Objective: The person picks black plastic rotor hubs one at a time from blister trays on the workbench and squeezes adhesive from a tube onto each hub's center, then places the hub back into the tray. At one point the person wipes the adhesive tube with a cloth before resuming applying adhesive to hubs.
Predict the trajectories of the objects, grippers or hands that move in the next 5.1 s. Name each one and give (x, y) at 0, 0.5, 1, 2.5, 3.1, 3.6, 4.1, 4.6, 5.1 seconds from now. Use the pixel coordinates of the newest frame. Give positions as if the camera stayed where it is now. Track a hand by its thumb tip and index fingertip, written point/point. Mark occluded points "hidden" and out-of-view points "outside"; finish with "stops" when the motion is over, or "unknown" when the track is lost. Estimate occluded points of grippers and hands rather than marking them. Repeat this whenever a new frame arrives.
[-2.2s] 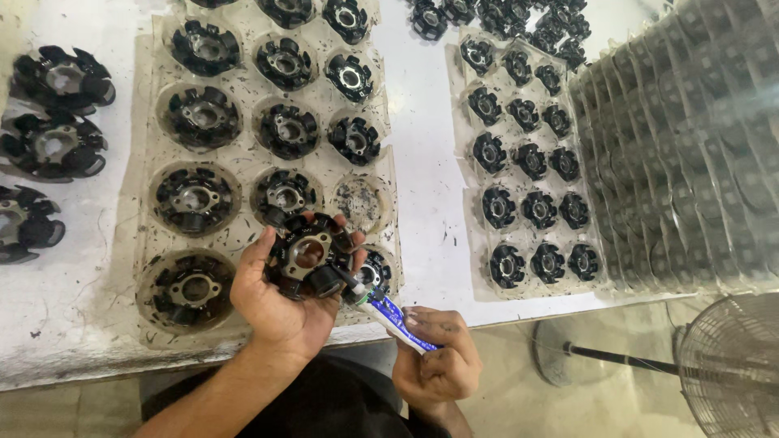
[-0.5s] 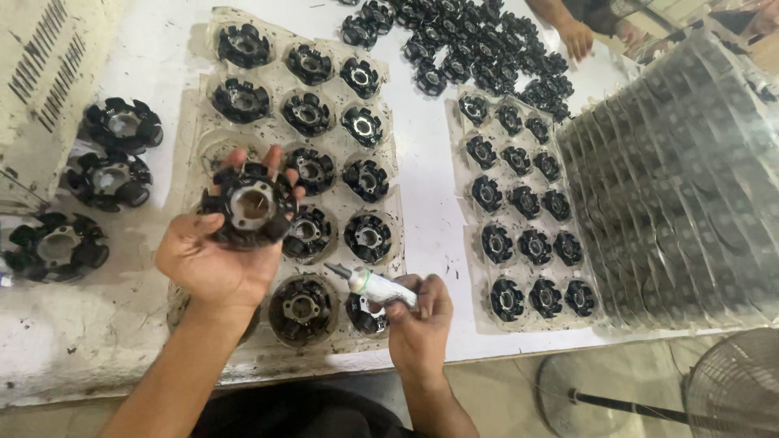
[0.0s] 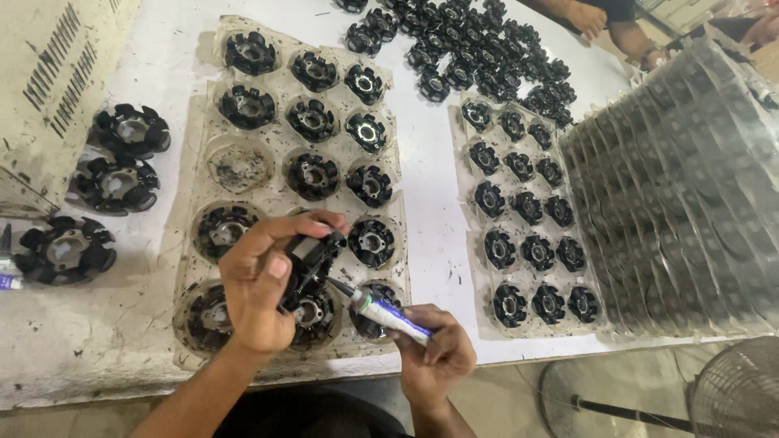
blue and white adhesive tube: (389, 316) (382, 330) (386, 333) (392, 333) (417, 323) (432, 327) (423, 329) (416, 298) (398, 314)
black rotor hub: (309, 268) (310, 280) (307, 276) (310, 273) (245, 154) (247, 166) stops
black rotor hub: (247, 106) (247, 106) (247, 106) (247, 106) (247, 106) (247, 106) (248, 103) (292, 179) (294, 235)
left hand: (283, 261)/(317, 234) (310, 283)/(341, 254) (306, 276)/(338, 249) (274, 254)/(311, 240) (232, 117)/(238, 119) (273, 116)/(245, 102) (278, 119)/(240, 111) (296, 204)/(264, 149) (242, 208)/(283, 199)
right hand: (391, 327)/(429, 350) (393, 336)/(430, 374) (399, 335)/(434, 374) (398, 335)/(436, 373) (417, 333)/(453, 367) (433, 340)/(465, 370) (427, 342)/(454, 359) (419, 319)/(445, 332) (401, 327)/(435, 347)

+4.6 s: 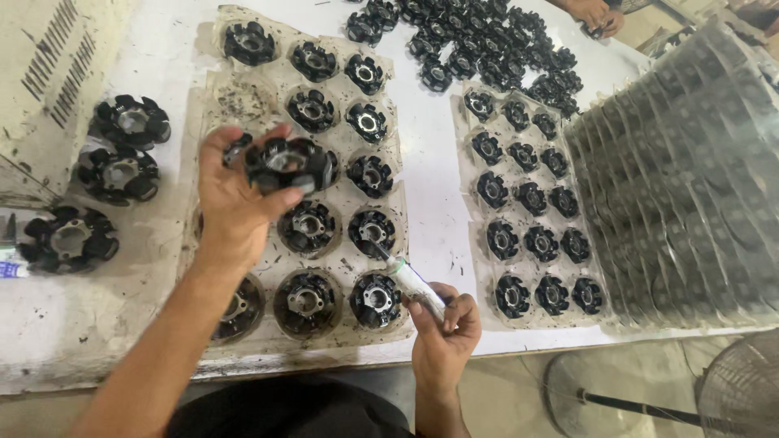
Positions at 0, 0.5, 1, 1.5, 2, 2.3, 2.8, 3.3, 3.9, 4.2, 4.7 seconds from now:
blue and white adhesive tube: (416, 287) (398, 303) (387, 300) (384, 325) (388, 325) (388, 325) (391, 320) (392, 322) (385, 311) (419, 313) (428, 323)
black rotor hub: (287, 165) (292, 224) (288, 221) (320, 260) (320, 257) (320, 254) (302, 255) (312, 260) (306, 249) (244, 105) (246, 100)
left hand: (292, 192)/(259, 136) (239, 196)/(281, 188) (228, 205)/(282, 175) (300, 273)/(328, 236) (306, 257)/(337, 235) (303, 255)/(335, 232) (246, 241)/(293, 213) (265, 239)/(309, 224) (265, 221)/(308, 215) (201, 68)/(223, 67) (275, 82)/(284, 73)
right hand: (418, 308)/(445, 322) (400, 316)/(434, 336) (393, 310)/(429, 341) (392, 327)/(427, 361) (400, 325)/(431, 367) (400, 325)/(432, 366) (398, 327)/(435, 368) (400, 325)/(432, 362) (395, 317)/(429, 356) (418, 319)/(445, 353) (424, 333)/(453, 364)

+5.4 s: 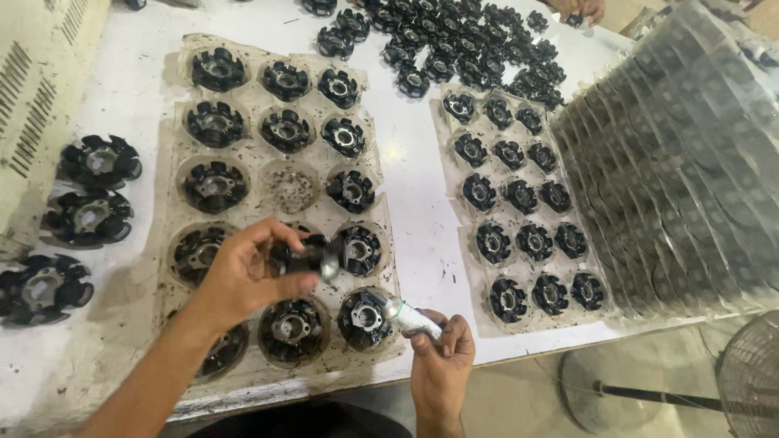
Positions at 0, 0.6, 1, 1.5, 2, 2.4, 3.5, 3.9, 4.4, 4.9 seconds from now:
blue and white adhesive tube: (414, 320) (372, 364) (369, 370) (370, 367) (370, 370) (374, 364) (374, 359) (411, 348) (427, 312) (410, 306)
black rotor hub: (307, 258) (292, 318) (296, 318) (299, 313) (294, 312) (276, 309) (291, 308) (275, 170) (288, 184) (288, 184)
black rotor hub: (286, 130) (286, 130) (286, 130) (286, 130) (286, 130) (286, 130) (286, 130) (286, 130) (294, 131) (269, 240)
left hand: (309, 273)/(301, 242) (264, 312)/(298, 283) (276, 325)/(307, 294) (280, 315)/(307, 291) (273, 313)/(302, 289) (230, 298)/(272, 274) (250, 285)/(291, 270) (259, 136)/(259, 135) (317, 138)/(286, 127) (230, 265)/(270, 200)
right hand: (417, 337)/(444, 347) (377, 371)/(417, 405) (383, 372)/(415, 416) (388, 374)/(419, 414) (385, 375)/(419, 412) (386, 366)/(417, 405) (383, 362)/(418, 401) (411, 354)/(448, 390) (428, 326)/(456, 345) (408, 320)/(444, 337)

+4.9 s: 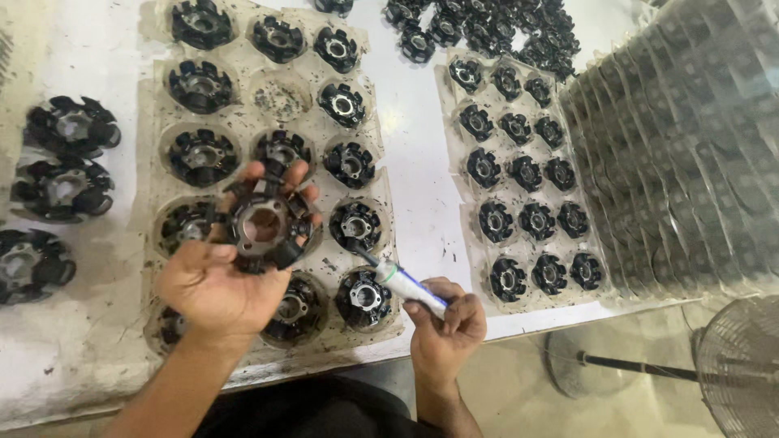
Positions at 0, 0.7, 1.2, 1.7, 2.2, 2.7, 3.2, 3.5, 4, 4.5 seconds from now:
blue and white adhesive tube: (411, 288) (382, 343) (382, 344) (389, 342) (386, 340) (418, 319) (438, 328) (426, 324) (438, 306) (387, 338)
black rotor hub: (264, 224) (289, 300) (290, 288) (295, 282) (296, 279) (276, 159) (280, 116) (282, 98) stops
black rotor hub: (349, 164) (349, 164) (349, 164) (349, 164) (349, 164) (349, 164) (349, 164) (359, 169) (326, 177) (307, 283)
left hand: (221, 253)/(264, 178) (300, 299)/(322, 266) (288, 281)/(316, 250) (245, 265)/(294, 237) (252, 260)/(298, 240) (236, 127)/(269, 124) (309, 92)/(308, 83) (350, 163)/(356, 141) (337, 180)/(328, 169) (278, 279)/(315, 250)
right hand: (409, 303)/(446, 321) (396, 344)/(432, 389) (398, 345)/(433, 394) (395, 341)/(433, 380) (394, 342)/(430, 383) (415, 325)/(450, 360) (437, 337)/(468, 369) (426, 335)/(457, 365) (444, 326)/(471, 342) (389, 344)/(431, 377)

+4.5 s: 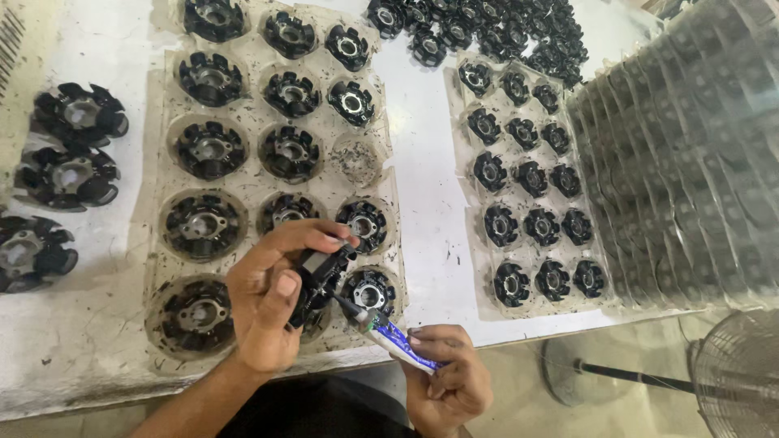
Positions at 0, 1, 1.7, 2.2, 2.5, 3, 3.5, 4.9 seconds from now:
blue and white adhesive tube: (393, 339) (395, 347) (400, 344) (397, 343) (395, 340) (447, 332) (477, 321) (389, 355)
black rotor hub: (319, 280) (328, 283) (315, 283) (315, 279) (317, 278) (365, 154) (360, 165) (360, 165)
black rotor hub: (351, 102) (351, 102) (351, 102) (351, 102) (351, 102) (351, 102) (367, 105) (319, 298)
left hand: (290, 275)/(327, 247) (312, 288)/(344, 261) (271, 266)/(310, 240) (275, 257)/(316, 244) (278, 253)/(320, 242) (369, 128)/(370, 127) (389, 115)/(360, 89) (317, 318)/(336, 271)
right hand: (395, 345)/(437, 381) (412, 352)/(448, 395) (412, 349)/(446, 390) (411, 346)/(442, 390) (409, 343)/(442, 385) (447, 344)/(480, 379) (483, 339)/(500, 354) (399, 357)/(436, 399)

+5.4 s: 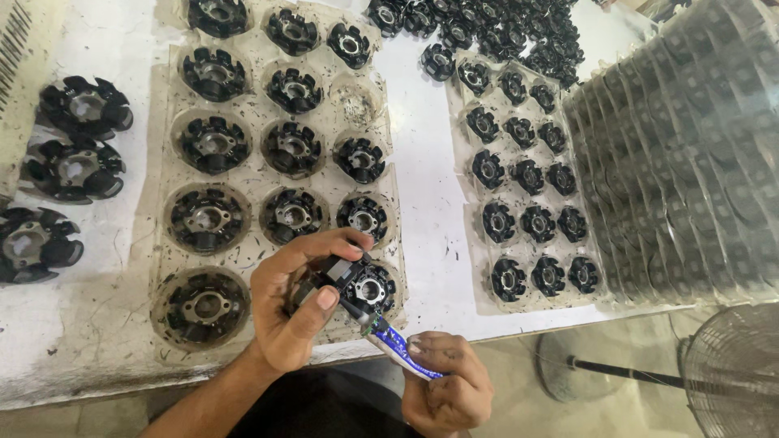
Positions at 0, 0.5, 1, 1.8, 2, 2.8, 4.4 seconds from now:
blue and white adhesive tube: (392, 344) (394, 341) (399, 342) (403, 328) (427, 321) (453, 309) (473, 311)
black rotor hub: (331, 282) (326, 272) (322, 280) (322, 263) (327, 239) (401, 109) (364, 102)
left hand: (329, 291)/(347, 253) (312, 277)/(337, 242) (281, 262)/(322, 240) (278, 237)/(323, 220) (296, 236)/(335, 204) (376, 87)/(397, 85) (344, 66)/(345, 75)
right hand: (404, 347)/(440, 393) (405, 347)/(441, 391) (408, 344)/(440, 392) (408, 337)/(448, 378) (426, 327)/(460, 363) (448, 317)/(471, 348) (471, 321)/(494, 351)

